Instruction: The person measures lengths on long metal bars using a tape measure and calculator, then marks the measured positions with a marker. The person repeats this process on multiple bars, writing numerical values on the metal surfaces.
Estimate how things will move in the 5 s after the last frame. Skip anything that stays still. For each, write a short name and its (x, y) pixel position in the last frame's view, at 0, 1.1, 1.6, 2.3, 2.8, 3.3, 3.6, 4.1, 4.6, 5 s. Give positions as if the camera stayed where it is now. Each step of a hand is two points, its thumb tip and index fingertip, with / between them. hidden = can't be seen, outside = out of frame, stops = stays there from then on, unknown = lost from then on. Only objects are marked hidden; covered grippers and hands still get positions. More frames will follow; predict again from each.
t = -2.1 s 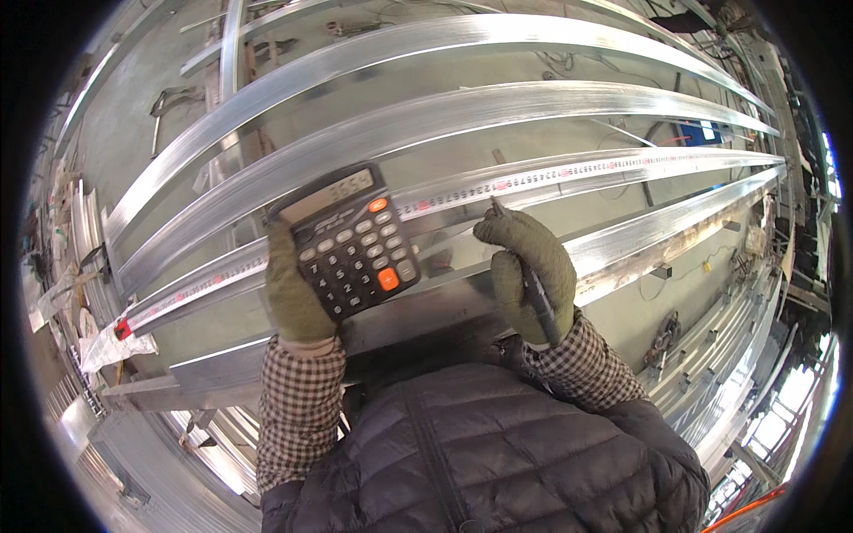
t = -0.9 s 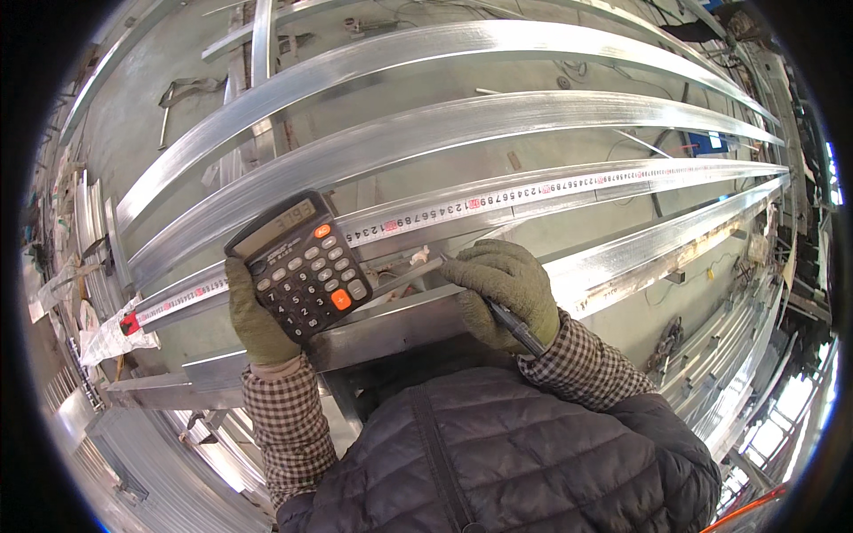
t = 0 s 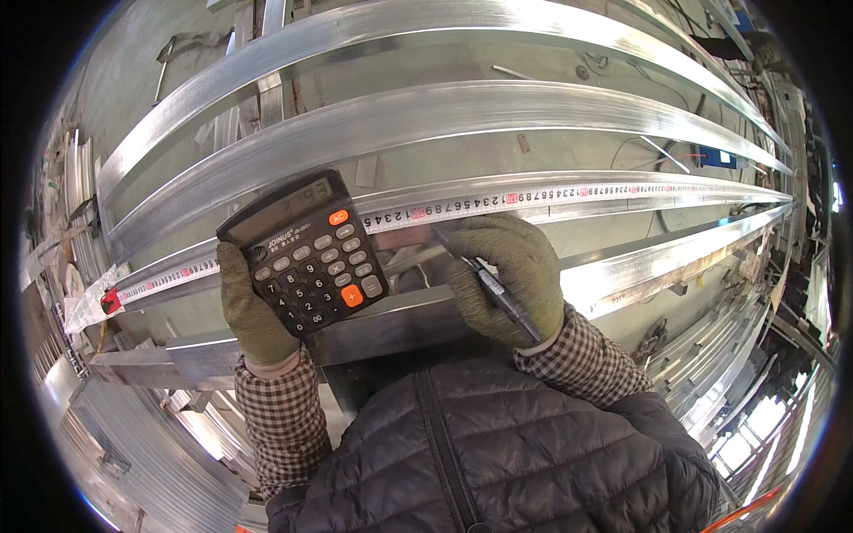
black calculator with orange keys: (304, 255) (306, 243) (312, 234) (330, 316) (314, 405) (289, 453) (280, 446) (273, 459) (283, 427) (289, 436)
black marker pen: (492, 285) (491, 271) (494, 297) (493, 348) (454, 326) (476, 231) (500, 257) (491, 420) (499, 457) (450, 473)
left hand: (218, 248)/(267, 207) (220, 238)/(269, 198) (224, 223)/(274, 189) (234, 331)/(274, 281) (256, 429)/(270, 396) (256, 475)/(260, 446) (242, 462)/(249, 433) (220, 465)/(234, 437) (228, 432)/(249, 407) (230, 434)/(257, 413)
right hand: (455, 267)/(453, 240) (453, 251)/(451, 228) (447, 282)/(443, 254) (448, 358)/(427, 354) (415, 315)/(403, 308) (440, 219)/(433, 189) (469, 241)/(469, 207) (481, 417)/(482, 387) (488, 447)/(492, 436) (425, 456)/(433, 451)

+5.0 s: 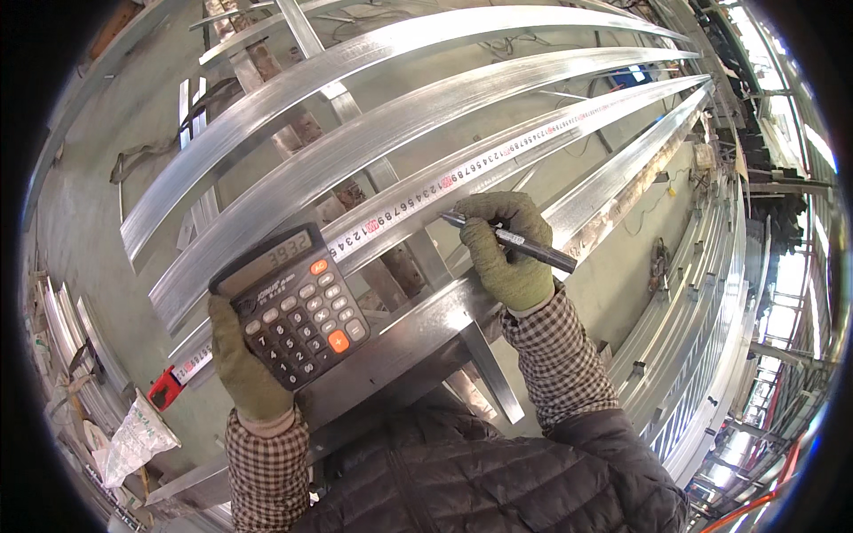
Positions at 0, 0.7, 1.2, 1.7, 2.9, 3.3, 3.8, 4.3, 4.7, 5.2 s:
black calculator with orange keys: (292, 308) (283, 318) (281, 319) (279, 313) (293, 271) (257, 297) (226, 325) stops
black marker pen: (512, 241) (500, 230) (493, 223) (490, 223) (424, 323) (430, 319) (412, 286) (375, 276) (375, 268) (392, 266)
left hand: (210, 298)/(249, 265) (200, 323)/(235, 284) (196, 325)/(232, 286) (194, 318)/(231, 282) (216, 252)/(249, 240) (179, 284)/(216, 257) (159, 327)/(187, 291) stops
right hand: (466, 220)/(470, 210) (452, 215)/(455, 204) (450, 211)/(450, 198) (444, 210)/(447, 201) (386, 297)/(369, 291) (387, 299)/(378, 274) (358, 279)/(358, 253) (328, 260)/(327, 245) (334, 249)/(332, 236) (342, 250)/(337, 236)

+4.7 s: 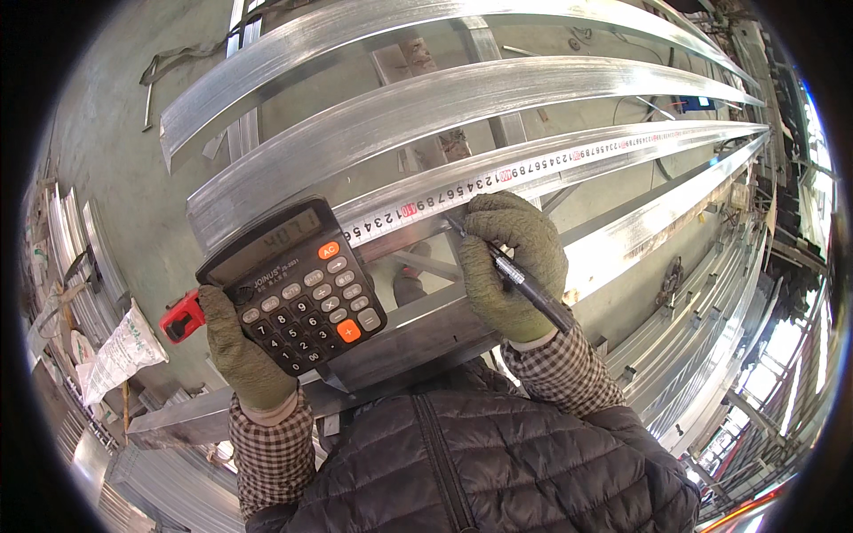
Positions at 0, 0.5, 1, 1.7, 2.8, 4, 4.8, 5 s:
black calculator with orange keys: (295, 289) (295, 283) (302, 318) (281, 337) (293, 371) (298, 372) (299, 377) (296, 380)
black marker pen: (509, 272) (523, 272) (465, 378) (428, 383) (383, 323) stops
left hand: (202, 292)/(247, 247) (203, 284)/(247, 239) (208, 325)/(255, 278) (199, 326)/(247, 290) (228, 348)/(281, 320) (237, 352)/(281, 329) (236, 356)/(282, 332) (232, 358)/(279, 334)
right hand: (462, 236)/(470, 224) (468, 237)/(472, 224) (414, 362)/(392, 364) (391, 366)/(376, 341) (347, 284)/(338, 272) (348, 278)/(335, 271) (342, 281)/(332, 269) (343, 280)/(329, 272)

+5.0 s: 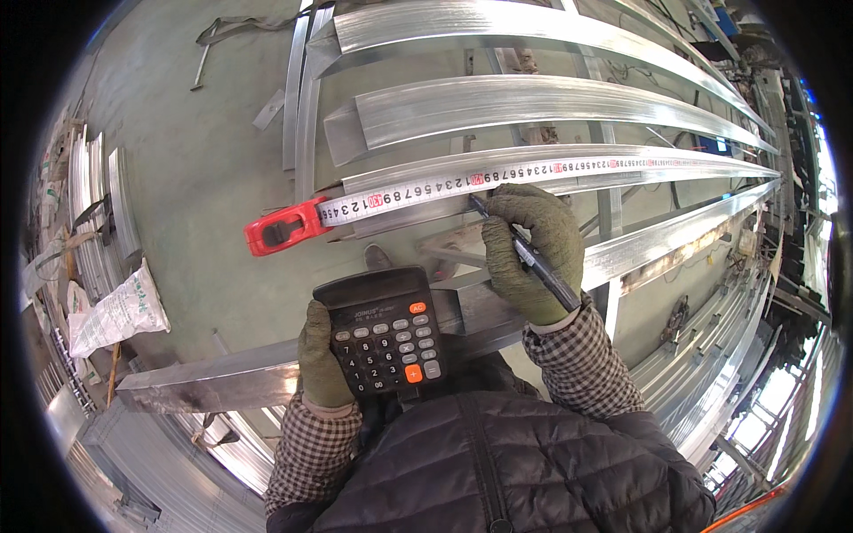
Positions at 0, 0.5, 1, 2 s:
black calculator with orange keys: (381, 333) (381, 332) (380, 331) (505, 375)
black marker pen: (525, 252) (524, 252) (552, 253) (583, 331)
left hand: (309, 300)/(368, 282) (310, 298)/(370, 282) (306, 297)/(368, 277) (399, 340)/(441, 310)
right hand: (491, 216)/(490, 201) (490, 215)/(490, 201) (507, 218)/(508, 216) (568, 314)/(551, 295)

